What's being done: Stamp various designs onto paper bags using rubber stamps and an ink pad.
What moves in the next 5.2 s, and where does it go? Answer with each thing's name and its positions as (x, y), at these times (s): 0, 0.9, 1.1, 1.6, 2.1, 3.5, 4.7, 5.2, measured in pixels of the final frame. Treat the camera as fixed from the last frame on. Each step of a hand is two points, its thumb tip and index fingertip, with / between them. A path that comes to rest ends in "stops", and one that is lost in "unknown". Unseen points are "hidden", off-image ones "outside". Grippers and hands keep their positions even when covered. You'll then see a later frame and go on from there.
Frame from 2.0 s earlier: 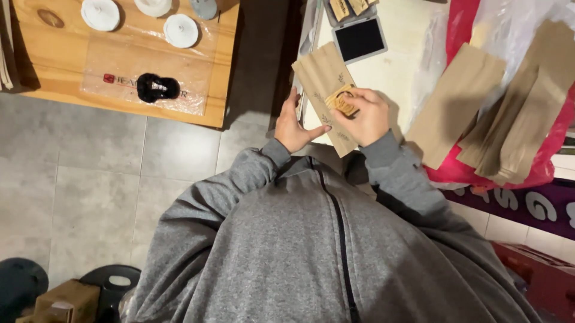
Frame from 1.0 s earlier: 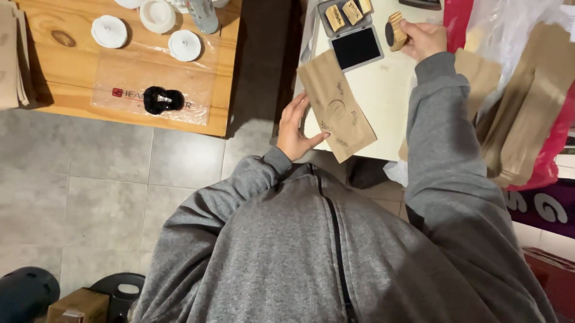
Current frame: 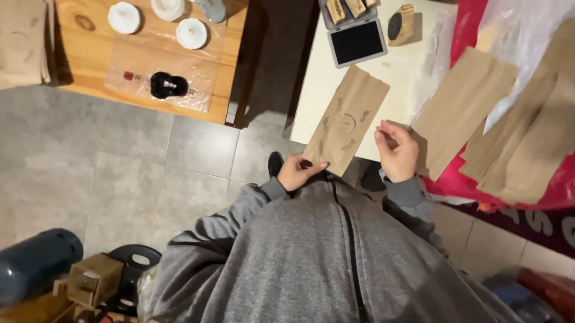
brown paper bag: (347, 120) (27, 41) (18, 30) (19, 33) (83, 34) stops
brown paper bag: hidden hidden hidden hidden hidden (383, 120) (353, 103) (354, 105)
small wooden rubber stamp: (335, 10) (335, 10) (335, 10) (335, 10) (335, 10) (335, 10) (370, 7) (386, 36)
left hand: (327, 166)/(321, 164) (59, 101)/(48, 95) (59, 86)/(66, 89) (43, 69)/(57, 90) (285, 73)/(289, 76) (367, 149)/(377, 131) (352, 133)/(341, 87) (354, 133)/(329, 82)
right hand: (375, 135)/(382, 123) (337, 125)/(339, 113) (330, 119)/(333, 107) (356, 150)/(360, 142) (336, 184)/(335, 175) (388, 140)/(397, 136) (368, 15)/(372, 8) (387, 46)/(386, 44)

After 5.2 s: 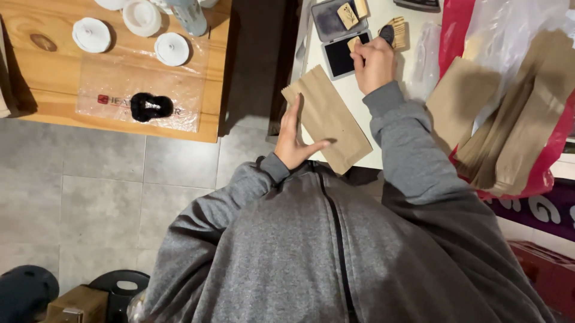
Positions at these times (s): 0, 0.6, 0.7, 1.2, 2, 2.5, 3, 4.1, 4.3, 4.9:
small wooden rubber stamp: (354, 44) (307, 121) (307, 123) (353, 47) (357, 131) (343, 33) (331, 33) stops
small wooden rubber stamp: (347, 15) (347, 15) (347, 15) (347, 15) (347, 15) (347, 15) (368, 28) (351, 55) (347, 22) (342, 29)
small wooden rubber stamp: (361, 7) (361, 7) (361, 7) (361, 7) (361, 7) (361, 7) (361, 7) (361, 7) (361, 7) (356, 52)
left hand: (330, 147)/(299, 97) (329, 150)/(299, 94) (327, 148)/(299, 94) (326, 149)/(298, 99) (343, 165)/(349, 157) (337, 169)/(349, 157) (335, 167)/(348, 155) (333, 166)/(345, 154) stops
right hand: (356, 54)/(355, 51) (314, 128)/(311, 126) (312, 127)/(311, 127) (357, 57)/(356, 52) (353, 135)/(353, 133) (344, 41)/(345, 33) (369, 27)/(377, 28) (356, 63)/(358, 60) (353, 29)/(352, 27) (359, 61)/(357, 58)

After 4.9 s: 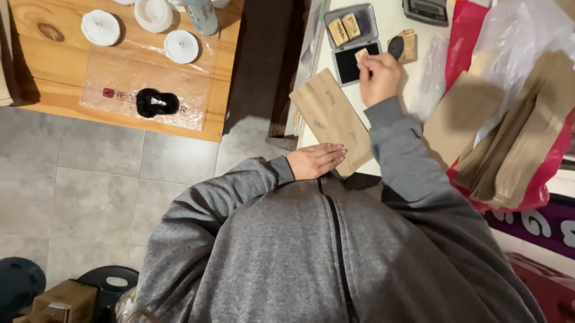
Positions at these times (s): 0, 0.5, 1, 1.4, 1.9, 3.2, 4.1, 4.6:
large wooden stamp with round rubber face: (402, 46) (402, 46) (402, 46) (402, 46) (399, 49) (337, 127) (399, 45) (412, 42)
brown paper bag: (333, 120) (336, 124) (332, 130) (336, 136) (334, 133) (322, 129) (316, 135) (281, 134)
small wooden rubber stamp: (362, 56) (351, 105) (330, 144) (364, 17) stops
left hand: (331, 167)/(342, 156) (323, 162)/(316, 138) (320, 166)/(320, 140) (320, 167)/(320, 142) (319, 168)/(319, 143) (319, 170)/(320, 144) (303, 159)/(290, 136) (270, 171)/(271, 169)
right hand: (363, 65)/(362, 63) (356, 110)/(358, 111) (336, 150)/(336, 149) (370, 25)/(367, 23) (401, 65)/(407, 51) (329, 138)/(338, 123) (409, 36)/(406, 40) (404, 54)/(414, 38)

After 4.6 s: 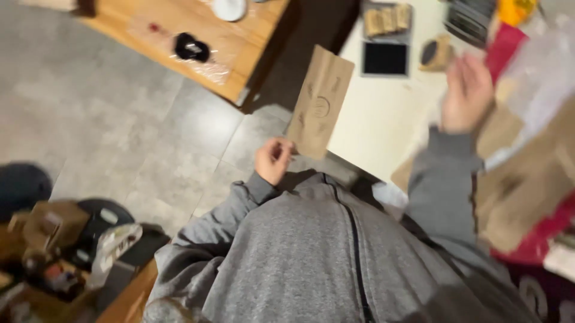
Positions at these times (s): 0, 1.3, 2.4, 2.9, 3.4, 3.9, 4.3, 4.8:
brown paper bag: (320, 102) outside stops
brown paper bag: hidden hidden (449, 140) (373, 112) (372, 110) (371, 115) (368, 110) (371, 118)
small wooden rubber stamp: (373, 22) (373, 22) (373, 22) (412, 41) (423, 61) (422, 67) (357, 116) (426, 69)
left hand: (289, 148)/(291, 147) (326, 133)/(337, 129) (420, 172)/(421, 130) (357, 135)/(362, 110) (361, 143)/(359, 102) (360, 150)/(356, 96) stops
right hand: (453, 71)/(466, 58) (362, 194)/(364, 185) (439, 171)/(456, 150) (419, 46)/(425, 44) (423, 66)/(429, 62) (426, 77)/(427, 71) (357, 123)/(355, 121) (428, 79)/(427, 73)

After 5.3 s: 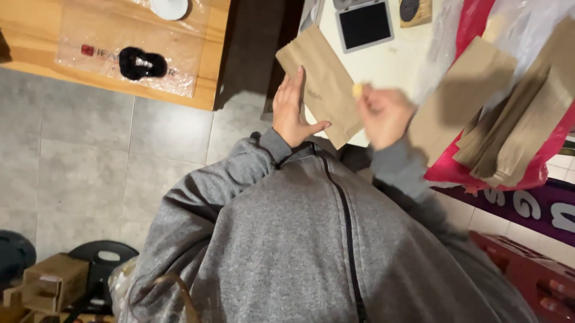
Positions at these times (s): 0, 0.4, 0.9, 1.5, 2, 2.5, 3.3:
brown paper bag: (322, 86) (320, 88) (324, 91) (328, 93) (321, 94) (329, 96) (323, 94)
small wooden rubber stamp: (358, 90) (349, 98) outside stops
small wooden rubber stamp: outside outside outside (369, 21) (333, 68) (372, 19) (324, 119)
left hand: (327, 126)/(300, 70) (332, 128)/(300, 67) (324, 128)/(298, 73) (327, 131)/(303, 74) (330, 137)/(305, 76) stops
right hand: (360, 99)/(365, 95) (349, 105)/(354, 102) outside (371, 31)/(370, 28) (333, 78)/(337, 73) (376, 33)/(378, 27) (332, 124)/(328, 122)

